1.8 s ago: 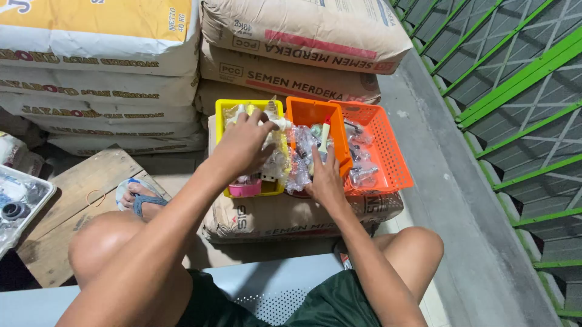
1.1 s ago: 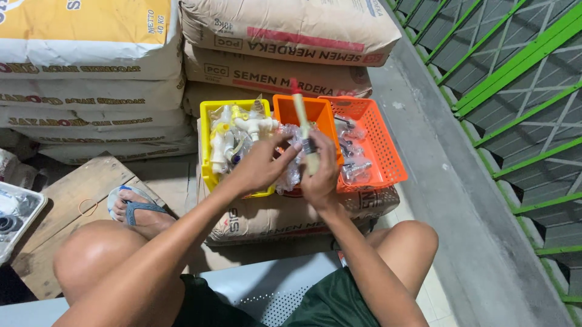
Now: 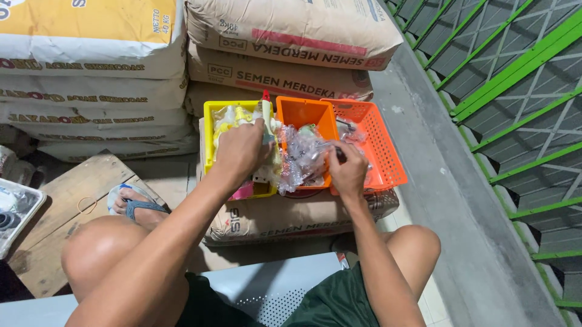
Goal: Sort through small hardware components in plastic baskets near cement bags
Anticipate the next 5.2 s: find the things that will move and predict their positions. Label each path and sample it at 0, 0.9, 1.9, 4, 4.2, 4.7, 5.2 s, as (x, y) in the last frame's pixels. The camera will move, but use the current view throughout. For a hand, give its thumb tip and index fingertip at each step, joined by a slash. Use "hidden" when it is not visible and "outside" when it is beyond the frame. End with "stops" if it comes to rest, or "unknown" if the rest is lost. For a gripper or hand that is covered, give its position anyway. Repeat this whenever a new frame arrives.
paintbrush with red-tipped cream handle: (266, 125) (266, 105) (266, 105) (266, 105) (266, 105) (266, 105) (272, 115)
chrome faucet with black lever: (318, 153) (318, 145) (312, 145) (268, 138) (277, 147) (301, 149) (327, 151)
clear plastic bag: (311, 152) (316, 148) (314, 152) (361, 165) stops
left hand: (266, 147)/(260, 126) (284, 120)/(288, 132) (295, 134)/(294, 128) (268, 108)/(265, 104) (280, 119)/(277, 114) (289, 127)/(285, 125) (277, 134)/(262, 118)
right hand: (331, 151)/(328, 146) (346, 152)/(343, 143) (332, 157)/(333, 153) outside/(338, 280) (326, 185)/(332, 148) (321, 158)/(314, 151) (334, 154)/(326, 142)

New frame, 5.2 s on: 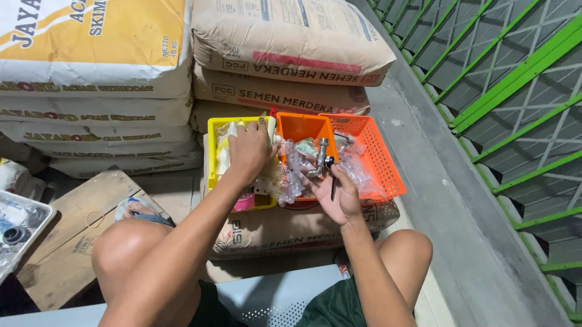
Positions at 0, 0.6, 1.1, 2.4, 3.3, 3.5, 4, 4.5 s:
paintbrush with red-tipped cream handle: (271, 129) (293, 129) (289, 143) (294, 173) (285, 153) (294, 166) (287, 155) (296, 172)
chrome faucet with black lever: (324, 162) (323, 171) (319, 184) (321, 191) (319, 187) (322, 183) (322, 188) (317, 178)
left hand: (277, 147)/(263, 132) (294, 137)/(293, 128) (299, 156)/(298, 146) (301, 183)/(310, 170) (295, 161)/(299, 152) (304, 176)/(306, 167) (301, 165)/(298, 159) (302, 189)/(303, 175)
right hand: (331, 165)/(323, 154) (336, 166)/(318, 170) (331, 172)/(311, 175) (325, 173)/(304, 186) (330, 172)/(303, 180) (330, 174)/(305, 178) (327, 174)/(299, 176) (332, 167)/(296, 173)

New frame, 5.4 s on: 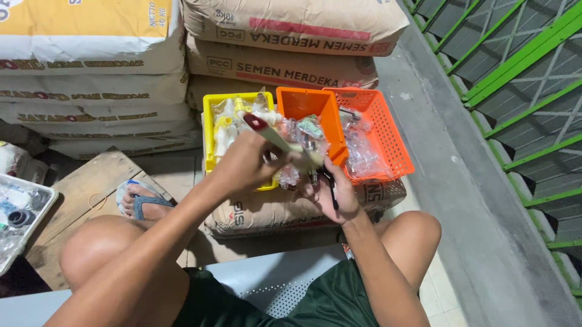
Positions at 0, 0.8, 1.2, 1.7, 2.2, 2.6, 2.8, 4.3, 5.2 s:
paintbrush with red-tipped cream handle: (284, 144) (287, 143) (281, 135) (289, 156) (290, 151) (305, 146) (305, 131) (280, 113) (290, 131)
chrome faucet with black lever: (321, 172) (321, 170) (314, 176) (321, 166) (339, 162) (337, 161) (336, 161) (322, 123) (323, 136)
left hand: (295, 160)/(294, 154) (299, 152)/(297, 144) (297, 144)/(287, 146) (302, 170)/(304, 166) (308, 162)/(310, 154) (323, 154)/(314, 155) (323, 137)/(313, 141) (297, 119)/(298, 111) (306, 140)/(303, 134)
right hand: (329, 151)/(303, 163) (332, 150)/(310, 167) (324, 156)/(300, 188) (327, 149)/(301, 159) (337, 144)/(322, 148) (341, 157)/(330, 145) (341, 152)/(330, 140) (331, 113)/(321, 102) (338, 137)/(327, 122)

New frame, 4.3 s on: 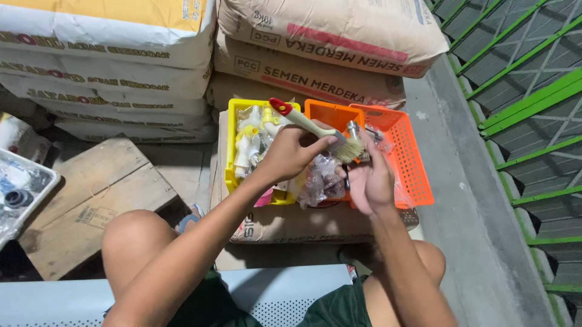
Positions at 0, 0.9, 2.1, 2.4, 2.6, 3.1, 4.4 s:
paintbrush with red-tipped cream handle: (316, 130) (322, 150) (329, 153) (320, 144) (317, 134) (328, 145) (314, 137)
chrome faucet with black lever: (356, 145) (353, 157) (362, 160) (358, 158) (352, 163) (353, 160) (348, 169)
left hand: (334, 140)/(335, 131) (337, 161)/(334, 154) (347, 166)/(345, 160) (339, 155)/(338, 148) (341, 144)/(331, 161) (345, 146)/(335, 159) (334, 145)/(331, 151)
right hand: (369, 138)/(358, 122) (370, 162)/(358, 143) (377, 167)/(368, 147) (373, 166)/(362, 146) (363, 168)/(359, 148) (371, 165)/(358, 149) (366, 164)/(350, 146)

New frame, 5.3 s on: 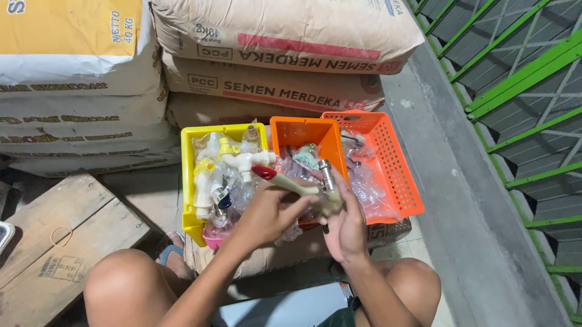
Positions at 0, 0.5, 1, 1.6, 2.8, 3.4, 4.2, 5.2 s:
paintbrush with red-tipped cream handle: (296, 186) (271, 164) (296, 186) (294, 178) (305, 192) (285, 172) (293, 183) (292, 186)
chrome faucet with black lever: (328, 183) (324, 193) (326, 183) (327, 182) (336, 183) (343, 185) (338, 187) (351, 185)
left hand: (313, 200)/(314, 195) (300, 172)/(292, 185) (311, 201)/(311, 190) (316, 182)/(312, 183) (325, 204)/(328, 197) (305, 183)/(308, 172) (311, 196)/(315, 180) (314, 196)/(323, 181)
right hand: (345, 189)/(332, 170) (338, 188)/(324, 161) (348, 184)/(326, 167) (352, 186)/(330, 169) (356, 184)/(336, 163) (343, 176)/(333, 173) (345, 179)/(328, 192) (367, 169)/(344, 168)

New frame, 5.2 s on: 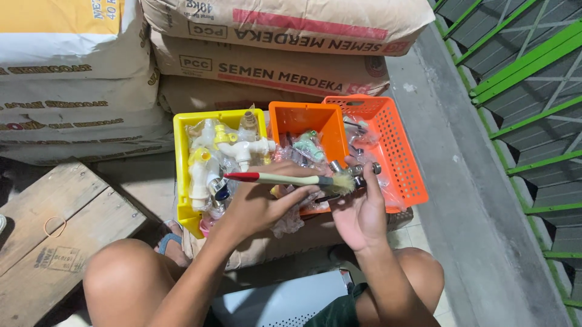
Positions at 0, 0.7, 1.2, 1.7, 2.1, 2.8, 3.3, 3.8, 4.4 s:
paintbrush with red-tipped cream handle: (291, 180) (272, 159) (279, 162) (293, 177) (284, 162) (316, 169) (388, 161) (407, 184) (351, 197)
chrome faucet with black lever: (353, 176) (339, 180) (343, 200) (336, 196) (337, 183) (310, 187) (302, 180) (295, 177) (289, 175)
left hand: (315, 189)/(324, 173) (300, 170)/(302, 152) (304, 174)/(308, 158) (313, 191)/(317, 179) (289, 154)/(299, 161) (302, 167)/(314, 156) (302, 181)/(308, 159) (285, 156)/(310, 148) (277, 150)/(305, 141)
right hand: (370, 160)/(345, 158) (358, 168)/(333, 163) (350, 174)/(323, 173) (363, 169)/(319, 161) (349, 176)/(336, 155) (329, 174)/(324, 161) (382, 163)/(403, 142) (381, 186)/(389, 149) (322, 183)/(317, 182)

